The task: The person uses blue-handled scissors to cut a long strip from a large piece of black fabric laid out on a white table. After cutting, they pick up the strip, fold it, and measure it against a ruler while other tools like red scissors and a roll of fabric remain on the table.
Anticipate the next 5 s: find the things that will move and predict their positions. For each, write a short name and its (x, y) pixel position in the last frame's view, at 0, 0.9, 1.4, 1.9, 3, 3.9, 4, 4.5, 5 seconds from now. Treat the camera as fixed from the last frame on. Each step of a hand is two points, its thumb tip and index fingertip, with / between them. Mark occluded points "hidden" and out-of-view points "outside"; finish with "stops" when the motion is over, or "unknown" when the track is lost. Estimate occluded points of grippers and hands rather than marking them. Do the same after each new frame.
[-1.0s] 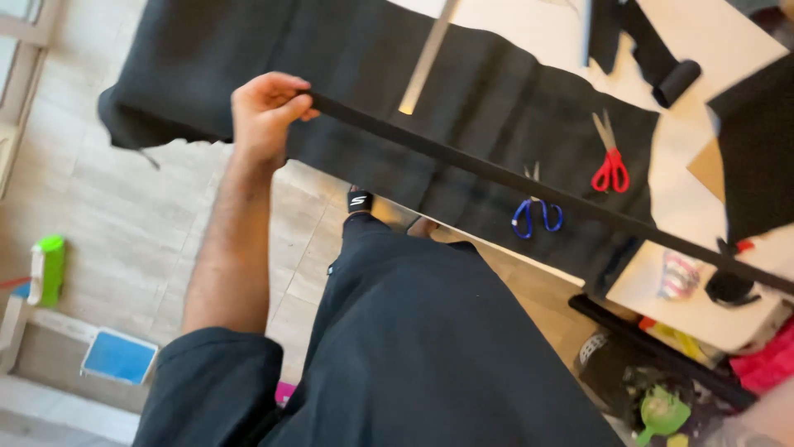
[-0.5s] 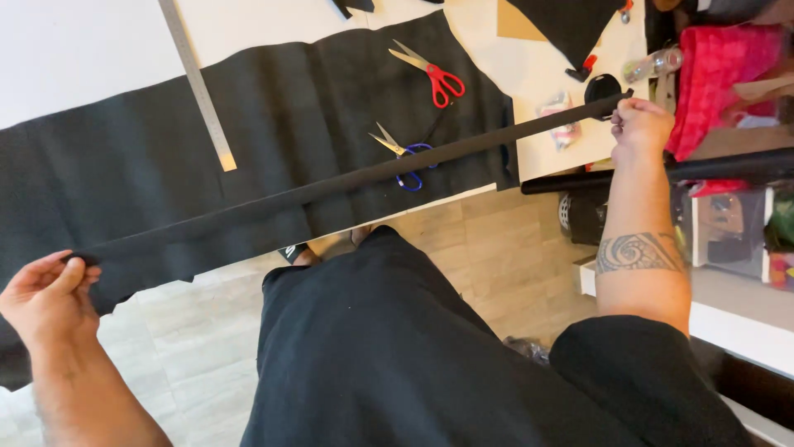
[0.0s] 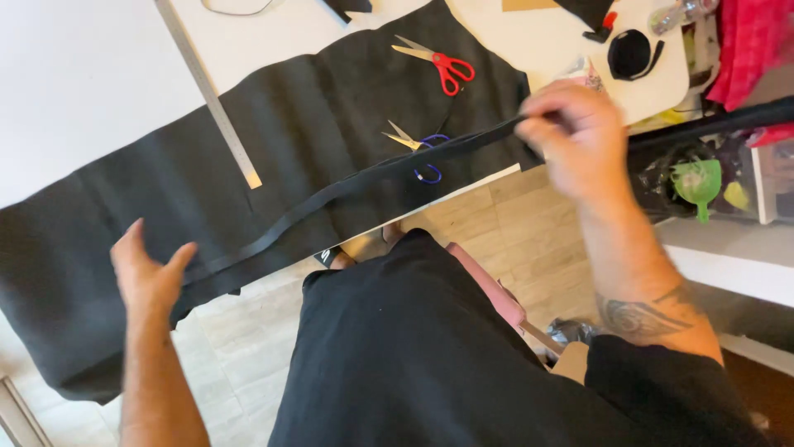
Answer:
long black fabric strip: (347, 186) (449, 231) (319, 191) (362, 144) (495, 102) (426, 172) (435, 170) outside outside
left hand: (196, 248)/(153, 223) (250, 257)/(241, 266) unknown
right hand: (520, 118)/(527, 113) (654, 210)/(659, 211) (601, 153)/(606, 153) (492, 118)/(488, 107) outside (432, 165)/(428, 169) (448, 144)/(453, 159) outside (477, 129)/(473, 107)

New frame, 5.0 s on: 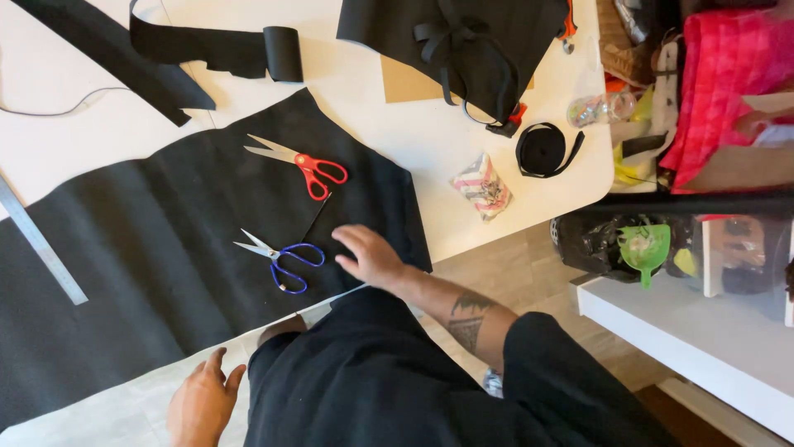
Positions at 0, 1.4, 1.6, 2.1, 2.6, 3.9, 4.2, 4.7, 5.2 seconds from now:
red-handled scissors: (304, 164) (370, 156) stops
thin black pen: (316, 217) (316, 217) (316, 217) (354, 207) (385, 254) (364, 312) (395, 320) (421, 251) (397, 175)
left hand: (241, 367)/(222, 353) (196, 399)/(183, 382) (210, 389)/(199, 372) (236, 386)/(225, 371) (238, 359)/(227, 342) (190, 330)/(176, 305) (186, 332)/(173, 305) (293, 329)/(290, 318) (296, 325)/(287, 313)
right hand: (338, 255)/(334, 232) (370, 185)/(376, 161) (326, 216)/(309, 203) (365, 223)/(365, 215) (388, 264)/(393, 254) (356, 330)/(365, 320) (387, 332)/(393, 325) (421, 260)/(422, 256) (392, 183)/(407, 184)

